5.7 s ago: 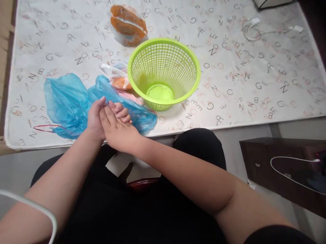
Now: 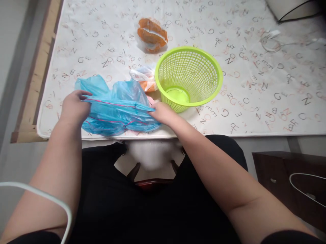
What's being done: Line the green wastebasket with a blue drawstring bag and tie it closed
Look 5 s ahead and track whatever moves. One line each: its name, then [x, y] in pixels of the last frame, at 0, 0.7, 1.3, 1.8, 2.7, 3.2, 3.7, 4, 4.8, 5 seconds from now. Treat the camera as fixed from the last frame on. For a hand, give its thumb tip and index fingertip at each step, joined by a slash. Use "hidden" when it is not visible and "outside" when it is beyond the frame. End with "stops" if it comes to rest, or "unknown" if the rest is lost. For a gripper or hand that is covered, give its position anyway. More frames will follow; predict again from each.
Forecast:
green mesh wastebasket: [188, 79] [188, 79] [188, 79] [188, 79] [188, 79] [168, 122] [170, 119] [168, 120] [162, 126] [160, 125]
blue drawstring bag: [122, 107] [123, 114] [131, 71] [158, 82] [178, 91] [166, 131] [170, 128] [167, 126] [167, 125] [165, 125]
right hand: [146, 111]/[148, 111] [149, 108]/[148, 106] [184, 54]/[160, 55] unknown

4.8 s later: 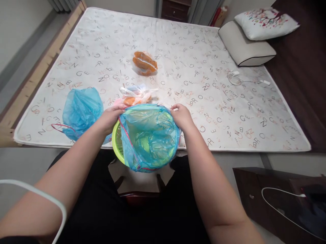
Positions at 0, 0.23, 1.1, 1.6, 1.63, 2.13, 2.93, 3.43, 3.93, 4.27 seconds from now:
green mesh wastebasket: [145, 137] [144, 137] [153, 122] [158, 111] [158, 110] [160, 107] [162, 108] [163, 118] [153, 127] [151, 129]
blue drawstring bag: [149, 137] [147, 137] [154, 119] [159, 107] [159, 107] [160, 105] [161, 106] [163, 118] [154, 127] [151, 129]
left hand: [129, 113]/[128, 110] [128, 117]/[126, 113] [125, 114]/[120, 111] [137, 119]/[135, 116] [137, 119]/[135, 116] [142, 123]/[140, 121] [135, 110]/[134, 114] [136, 120]/[138, 120] [151, 125]/[151, 123] [151, 125]/[150, 118]
right hand: [171, 112]/[170, 111] [170, 113]/[170, 114] [144, 145]/[141, 143] [166, 131]/[165, 133] [167, 130]/[166, 132] [171, 136]/[167, 131] [187, 105]/[181, 111] [194, 107]/[190, 111] [176, 116]/[178, 123] [172, 119]/[176, 127]

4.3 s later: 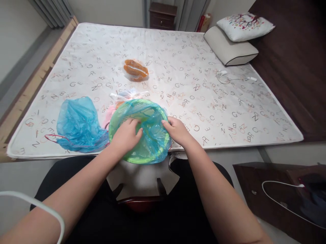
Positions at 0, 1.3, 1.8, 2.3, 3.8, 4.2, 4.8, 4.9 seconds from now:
green mesh wastebasket: [140, 131] [129, 142] [127, 140] stops
blue drawstring bag: [143, 131] [130, 142] stops
left hand: [143, 128]/[142, 121] [141, 137]/[141, 130] [143, 145]/[145, 141] [139, 137]/[139, 138] [142, 131]/[142, 132] [140, 133]/[141, 130] [142, 147]/[143, 143] [142, 147]/[144, 144]
right hand: [161, 121]/[166, 127] [148, 134]/[155, 139] [147, 133]/[152, 139] [147, 133]/[151, 139] [147, 136]/[153, 142] stops

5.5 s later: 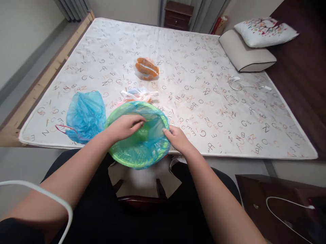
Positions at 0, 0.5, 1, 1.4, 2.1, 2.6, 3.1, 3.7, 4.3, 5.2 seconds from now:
green mesh wastebasket: [138, 135] [141, 131] [145, 129] [146, 125] [145, 120] [145, 121] [147, 121] [150, 127] [149, 130] [148, 131]
blue drawstring bag: [140, 135] [142, 131] [146, 129] [146, 125] [145, 120] [145, 121] [147, 121] [150, 127] [150, 129] [149, 131]
left hand: [141, 124]/[145, 121] [120, 100]/[125, 100] [125, 102]/[129, 102] [126, 101]/[127, 101] [124, 98]/[122, 98] [123, 98]/[120, 99] unknown
right hand: [162, 129]/[164, 135] [166, 123]/[169, 129] [170, 115]/[173, 112] [168, 115]/[165, 109] [165, 107]/[164, 101] [164, 107]/[164, 99] [165, 109]/[165, 101] [168, 113]/[166, 107] [166, 114]/[165, 111] [167, 114]/[165, 112]

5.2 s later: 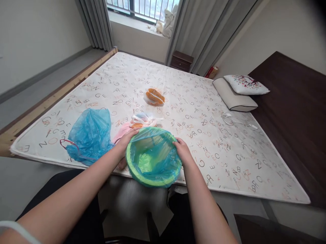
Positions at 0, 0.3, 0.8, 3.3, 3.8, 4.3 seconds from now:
green mesh wastebasket: [154, 157] [153, 156] [152, 156] [146, 167] [156, 160] [149, 160]
blue drawstring bag: [155, 157] [153, 156] [152, 156] [147, 167] [157, 159] [151, 159]
white and orange plastic wrapper: [145, 121] [145, 121] [145, 121] hidden [148, 162] [148, 162]
left hand: [142, 130]/[145, 129] [142, 129]/[144, 128] [143, 130]/[145, 129] [138, 148]/[137, 145] unknown

